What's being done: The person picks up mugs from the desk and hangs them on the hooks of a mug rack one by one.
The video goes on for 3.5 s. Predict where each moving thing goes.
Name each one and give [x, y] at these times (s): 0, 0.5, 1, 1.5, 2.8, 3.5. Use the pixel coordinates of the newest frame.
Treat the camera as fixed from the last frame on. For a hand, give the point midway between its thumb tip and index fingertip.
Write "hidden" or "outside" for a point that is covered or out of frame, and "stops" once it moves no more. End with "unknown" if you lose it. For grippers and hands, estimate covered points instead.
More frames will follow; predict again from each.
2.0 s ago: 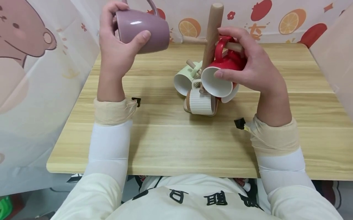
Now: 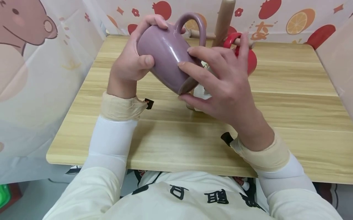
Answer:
purple mug: [168, 58] [176, 59] [184, 58] [187, 59] [192, 58] [194, 59]
left hand: [150, 43] [159, 36] [170, 33] [173, 33] [176, 36] [175, 36]
right hand: [170, 80] [172, 76] [178, 72] [179, 72] [187, 66] [204, 44]

